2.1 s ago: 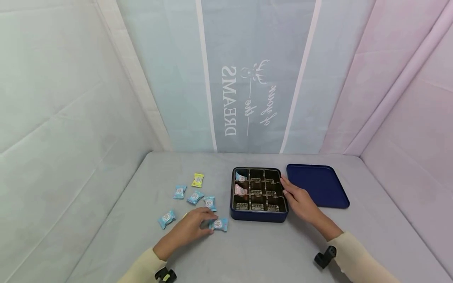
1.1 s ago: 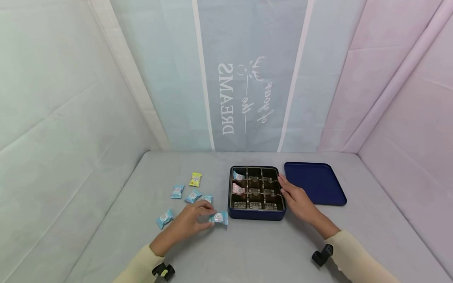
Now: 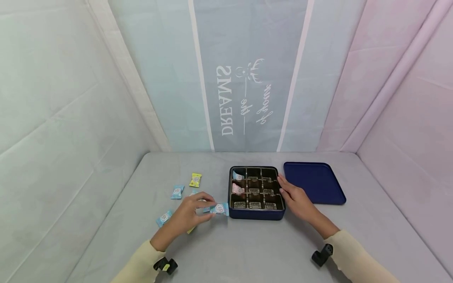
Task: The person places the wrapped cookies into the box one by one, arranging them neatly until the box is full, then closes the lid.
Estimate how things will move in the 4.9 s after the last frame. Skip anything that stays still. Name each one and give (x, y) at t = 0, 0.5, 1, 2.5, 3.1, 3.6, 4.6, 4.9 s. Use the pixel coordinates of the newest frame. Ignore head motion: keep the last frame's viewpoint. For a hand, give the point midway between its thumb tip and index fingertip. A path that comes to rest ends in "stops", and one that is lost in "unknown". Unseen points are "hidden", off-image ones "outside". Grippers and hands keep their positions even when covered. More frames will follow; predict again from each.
light blue wrapped cookie: (219, 209) (226, 208) (230, 208) (237, 202) stops
left hand: (219, 212) (225, 212) (228, 213) (237, 206) (237, 207) (237, 207) (242, 209) (241, 209)

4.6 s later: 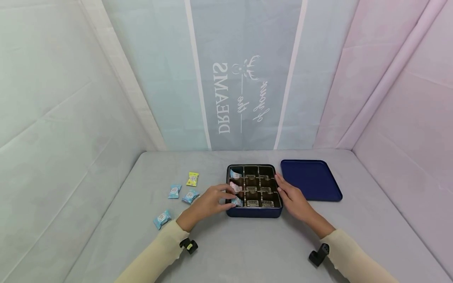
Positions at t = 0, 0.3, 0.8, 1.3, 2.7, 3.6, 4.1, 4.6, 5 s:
left hand: (240, 206) (239, 206) (238, 207) (233, 199) (199, 179) (202, 179) (201, 181) (198, 181) (196, 180)

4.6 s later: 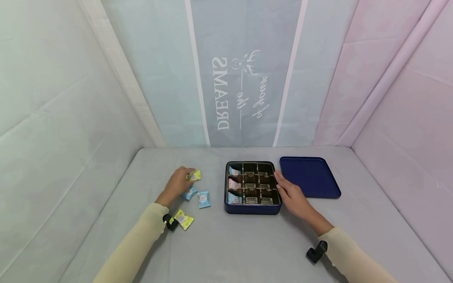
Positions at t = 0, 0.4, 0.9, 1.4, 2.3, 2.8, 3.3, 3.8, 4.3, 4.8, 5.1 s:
yellow wrapped cookie: (195, 175) (194, 175) (194, 176) (194, 175) (196, 177) (202, 173) (207, 172) (212, 170) (220, 169) (224, 170) (227, 169)
left hand: (196, 178) (194, 176) (194, 177) (194, 179) (195, 179) (201, 177) (207, 176) (212, 174) (219, 172) (224, 172) (227, 171)

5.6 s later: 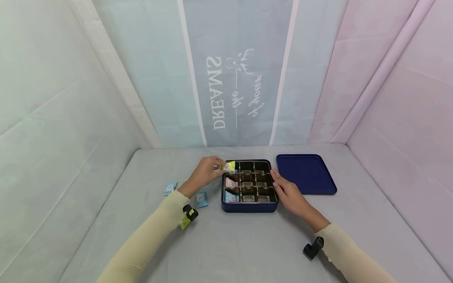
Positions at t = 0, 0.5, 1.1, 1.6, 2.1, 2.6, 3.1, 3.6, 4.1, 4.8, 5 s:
yellow wrapped cookie: (228, 167) (233, 165) (239, 165) (244, 166) (247, 168) stops
left hand: (229, 169) (234, 166) (240, 166) (245, 167) (249, 168) (251, 169) (252, 168) (250, 169) (248, 171) (242, 172) (240, 173)

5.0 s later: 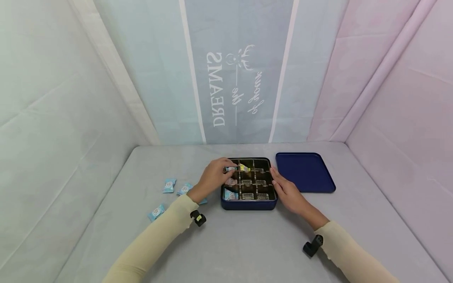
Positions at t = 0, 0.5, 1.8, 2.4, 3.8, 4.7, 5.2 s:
light blue wrapped cookie: (203, 201) (203, 201) (203, 201) (203, 201) (206, 195) stops
left hand: (239, 170) (234, 170) (222, 175) (218, 181) (212, 199) (207, 195) (208, 196)

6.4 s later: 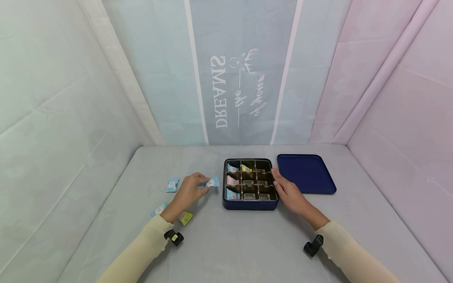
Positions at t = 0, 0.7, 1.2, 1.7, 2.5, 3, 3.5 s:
light blue wrapped cookie: (211, 182) (218, 179) (226, 178) (232, 176) (240, 176) (245, 176) (248, 177)
left hand: (212, 187) (219, 183) (226, 181) (232, 179) (242, 180) (246, 179) (250, 179)

